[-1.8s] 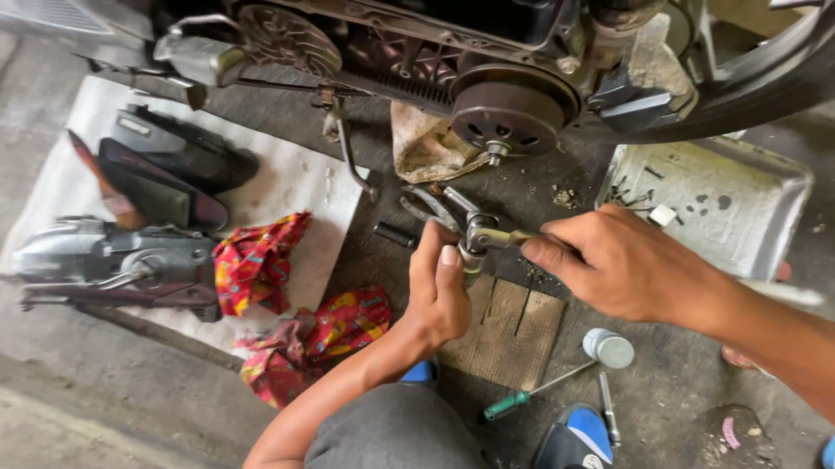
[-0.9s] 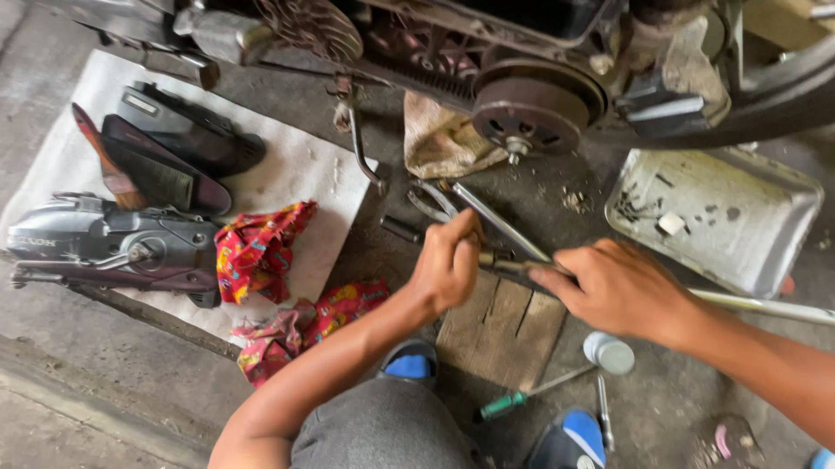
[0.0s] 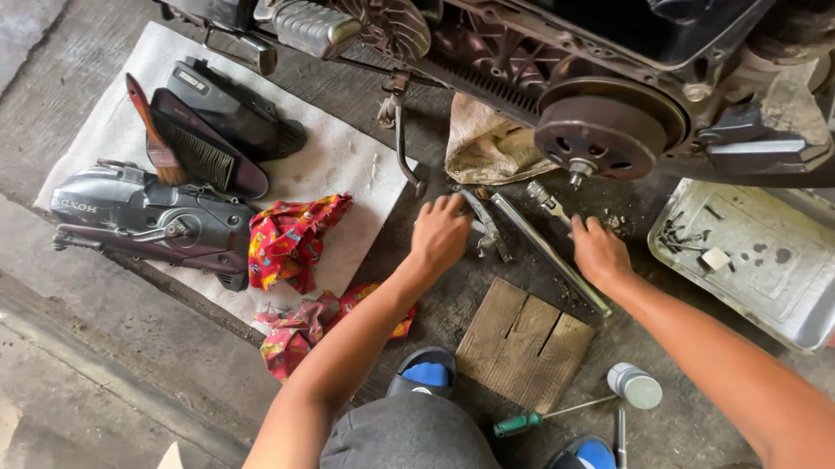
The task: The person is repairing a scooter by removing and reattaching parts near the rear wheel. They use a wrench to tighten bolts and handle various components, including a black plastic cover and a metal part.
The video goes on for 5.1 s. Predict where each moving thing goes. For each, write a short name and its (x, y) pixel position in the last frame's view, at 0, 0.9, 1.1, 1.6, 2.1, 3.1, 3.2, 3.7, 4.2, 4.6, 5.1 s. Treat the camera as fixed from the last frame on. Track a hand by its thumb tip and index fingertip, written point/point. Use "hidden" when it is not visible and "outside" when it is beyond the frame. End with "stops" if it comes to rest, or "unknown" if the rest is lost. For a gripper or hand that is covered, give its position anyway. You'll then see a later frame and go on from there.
Y-shaped metal pulley holder tool: (485, 228) (488, 225) (482, 230) (483, 252) (474, 247) (379, 188) (364, 161) (347, 66) (360, 13) (374, 13) (383, 21)
left hand: (459, 226)/(464, 220) (473, 222)/(454, 206) (477, 224)/(479, 203) (456, 209)/(447, 189) (459, 201)/(446, 180) (421, 164)/(412, 169) (408, 159)/(396, 155) (414, 123)/(387, 103) (414, 82)/(378, 33) (412, 86)/(369, 28) (391, 37)/(401, 45)
right hand: (571, 235)/(577, 216) (485, 250)/(482, 267) (488, 254)/(486, 277) (473, 257)/(474, 245) (502, 227)/(489, 249) (438, 218)/(451, 168) (422, 203)/(436, 156) (434, 132)/(428, 104) (431, 88)/(442, 81) (438, 83)/(449, 73) (440, 82)/(457, 73)

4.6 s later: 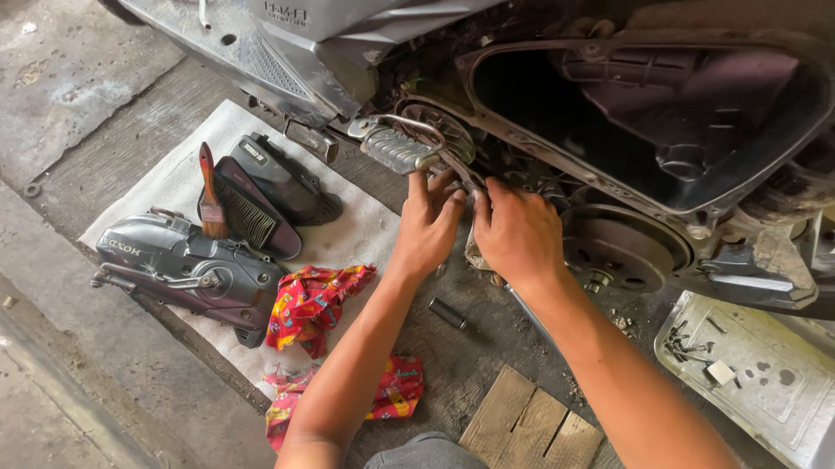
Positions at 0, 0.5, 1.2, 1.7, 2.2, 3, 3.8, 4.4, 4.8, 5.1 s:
left hand: (458, 198)/(428, 150) (446, 160)/(450, 163) (429, 189)/(430, 189) (445, 176)/(434, 180) (446, 158)/(432, 158) (440, 165)/(413, 175) (446, 187)/(458, 201) (449, 192)/(460, 208) (444, 190)/(465, 206) (457, 197)/(463, 200)
right hand: (479, 199)/(487, 189) (481, 197)/(493, 189) (479, 204)/(490, 196) (475, 212)/(481, 196) (475, 207)/(489, 194) (467, 203)/(479, 197) (463, 205)/(474, 193) (465, 200)/(477, 193) stops

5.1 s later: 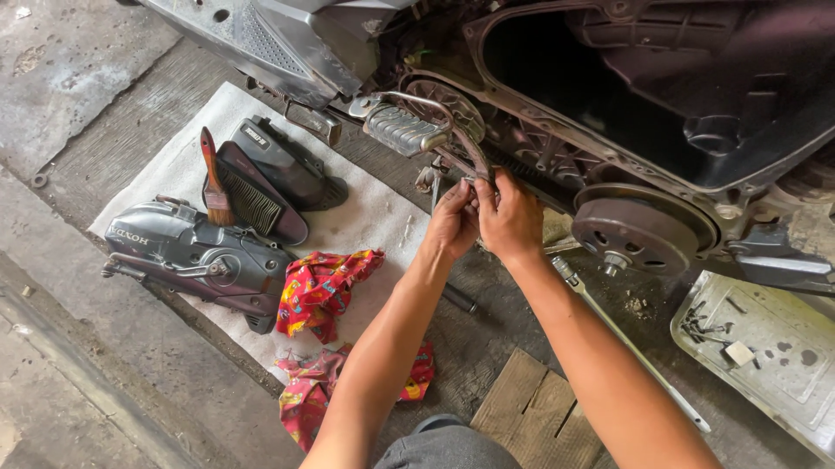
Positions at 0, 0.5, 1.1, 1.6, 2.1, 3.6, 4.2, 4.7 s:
straight steel pipe: hidden hidden hidden (527, 275) (549, 268) (529, 235) (531, 227) (515, 222)
left hand: (465, 180)/(473, 184) (464, 178)/(472, 188) (473, 131)/(429, 144) (472, 131)/(425, 142) (465, 130)/(420, 141) (474, 144)/(429, 138) (470, 143)/(422, 140) (471, 136)/(421, 140)
right hand: (476, 182)/(487, 179) (474, 182)/(482, 178) (476, 186)/(487, 180) (525, 264)/(541, 251) (541, 280)/(551, 267) (570, 284)/(596, 296) (546, 281)/(573, 287) (527, 254)/(536, 243)

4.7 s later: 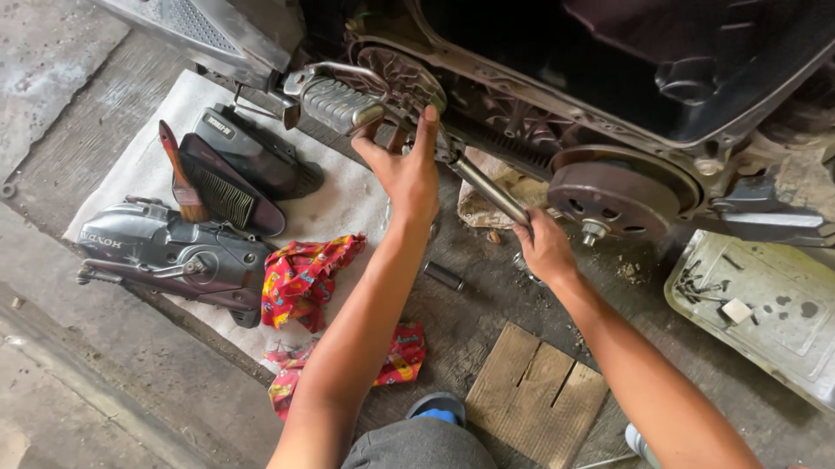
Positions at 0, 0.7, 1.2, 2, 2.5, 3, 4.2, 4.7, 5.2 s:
long chrome breaker bar with socket: hidden hidden hidden (608, 328) (555, 343) (502, 324) (468, 323) (494, 235) (472, 196)
Y-shaped metal pulley holder tool: (440, 141) (430, 132) (430, 129) (423, 144) stops
left hand: (428, 106)/(380, 115) (465, 132)/(388, 116) (430, 120)/(388, 122) (480, 271)/(469, 261) (469, 268)/(486, 266) (310, 247)/(355, 220) (404, 246)/(405, 229) (375, 129)/(377, 128) (353, 144)/(371, 135)
right hand: (510, 226)/(520, 213) (507, 224)/(517, 218) (502, 222)/(516, 211) (572, 316)/(592, 313) (535, 323)/(531, 322) (499, 319)/(497, 338) (483, 343)/(460, 297) (613, 300)/(596, 251) (608, 262)/(581, 210)

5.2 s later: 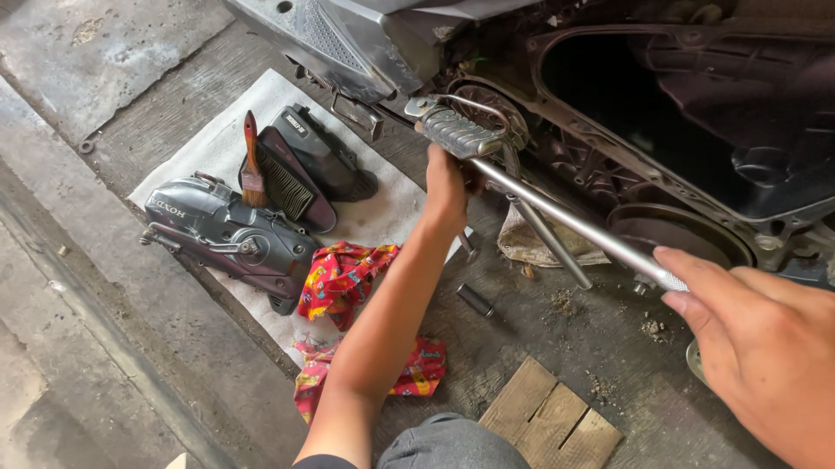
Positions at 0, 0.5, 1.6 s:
long chrome breaker bar with socket: (568, 221) (559, 244) (530, 251)
left hand: (436, 160)/(452, 155) (523, 171)/(482, 154) (517, 177)/(480, 149)
right hand: (684, 300)/(665, 251) (647, 332)/(640, 296) (568, 311)/(567, 317)

